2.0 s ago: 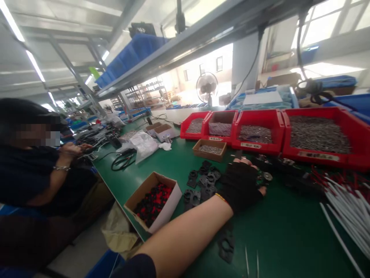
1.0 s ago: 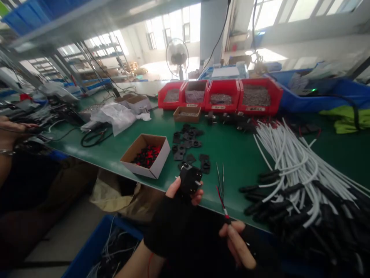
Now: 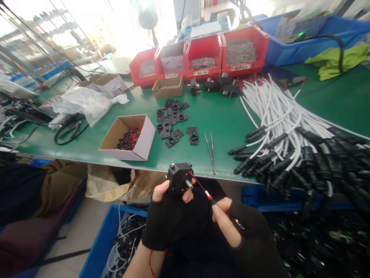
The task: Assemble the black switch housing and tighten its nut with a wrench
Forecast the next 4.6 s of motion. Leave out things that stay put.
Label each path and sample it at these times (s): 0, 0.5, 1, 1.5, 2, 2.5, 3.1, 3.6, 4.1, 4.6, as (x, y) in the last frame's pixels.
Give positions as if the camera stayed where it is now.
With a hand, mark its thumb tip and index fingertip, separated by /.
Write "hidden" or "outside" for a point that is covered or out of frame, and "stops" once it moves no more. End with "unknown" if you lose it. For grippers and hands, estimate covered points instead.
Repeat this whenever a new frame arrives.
black switch housing: (180, 178) (185, 181) (197, 195) (202, 199) (204, 200) (206, 200) (203, 199) (203, 210) (210, 195) (209, 194)
white cable with black connector and red wires: (219, 209) (219, 219) (218, 209) (224, 215) (224, 211) (227, 214) (224, 210) (223, 212) (222, 215) (221, 218)
left hand: (172, 178)/(191, 182) (179, 181)/(190, 178) (192, 192)/(199, 184) (203, 203)/(206, 186) (200, 202)/(207, 185) (203, 204)/(208, 187) (207, 204)/(209, 187) (217, 217)/(215, 196) (220, 209)/(206, 178) (206, 191)/(212, 181)
right hand: (215, 204)/(212, 226) (218, 212)/(218, 232) (216, 204)/(208, 206) (214, 199)/(213, 218) (217, 201)/(213, 205) (215, 205)/(209, 206) (215, 206)/(212, 201) (220, 209)/(215, 206) (221, 208)/(216, 215) (212, 209)/(206, 216)

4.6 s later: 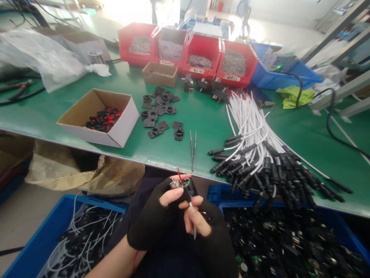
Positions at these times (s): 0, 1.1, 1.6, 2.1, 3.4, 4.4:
black switch housing: (185, 189) hidden hidden (175, 189) (175, 193) (173, 190)
silver open-end wrench: hidden hidden hidden (235, 223) (218, 199) (219, 230)

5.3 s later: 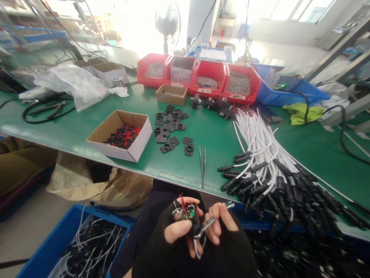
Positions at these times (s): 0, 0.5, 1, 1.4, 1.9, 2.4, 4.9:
black switch housing: (187, 217) (193, 224) (188, 211) (189, 210) (188, 207) (188, 209) (189, 215)
white cable with black connector and red wires: (197, 251) (197, 256) (203, 246) (205, 241) (211, 226) (213, 226) (204, 252)
silver open-end wrench: (214, 219) (228, 228) (236, 240) (245, 253) (221, 262) (231, 261) (244, 241)
left hand: (192, 217)/(197, 203) (191, 234)/(207, 211) (196, 210)/(194, 197) (199, 209)/(193, 196) (198, 207)/(187, 193) (199, 206)/(190, 194) (200, 217)/(195, 199)
right hand: (223, 202)/(216, 227) (237, 211)/(229, 227) unknown

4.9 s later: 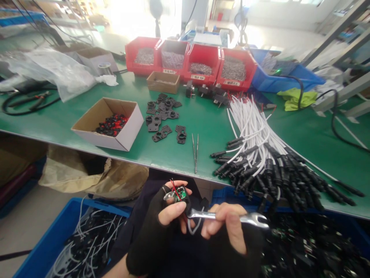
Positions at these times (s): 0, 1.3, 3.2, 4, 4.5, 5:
silver open-end wrench: (228, 217) hidden (232, 218) (221, 238) (214, 252) (233, 223)

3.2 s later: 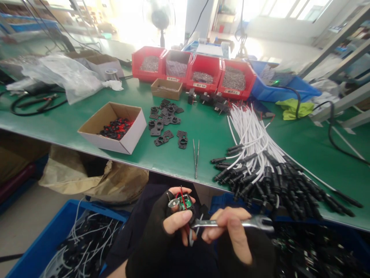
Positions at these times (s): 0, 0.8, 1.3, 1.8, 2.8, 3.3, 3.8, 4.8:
white cable with black connector and red wires: (191, 241) (193, 236) (193, 230) (191, 238) (194, 245) (192, 244) (190, 243) (193, 237)
silver open-end wrench: (231, 224) (221, 244) (214, 258) (232, 229) (220, 213) (231, 256) (228, 220) (233, 245)
left hand: (192, 208)/(187, 192) (192, 201)/(191, 189) (192, 200)/(184, 186) (192, 205)/(188, 192) (195, 220)/(196, 196) (191, 204)/(188, 190) (192, 206)/(192, 195) (191, 200)/(189, 192)

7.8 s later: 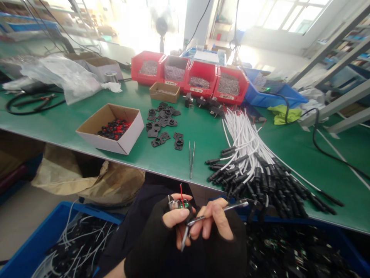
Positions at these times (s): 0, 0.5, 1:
silver open-end wrench: (217, 212) (222, 228) (228, 247)
left hand: (189, 206)/(190, 200) (188, 202)/(197, 202) (188, 204)/(186, 193)

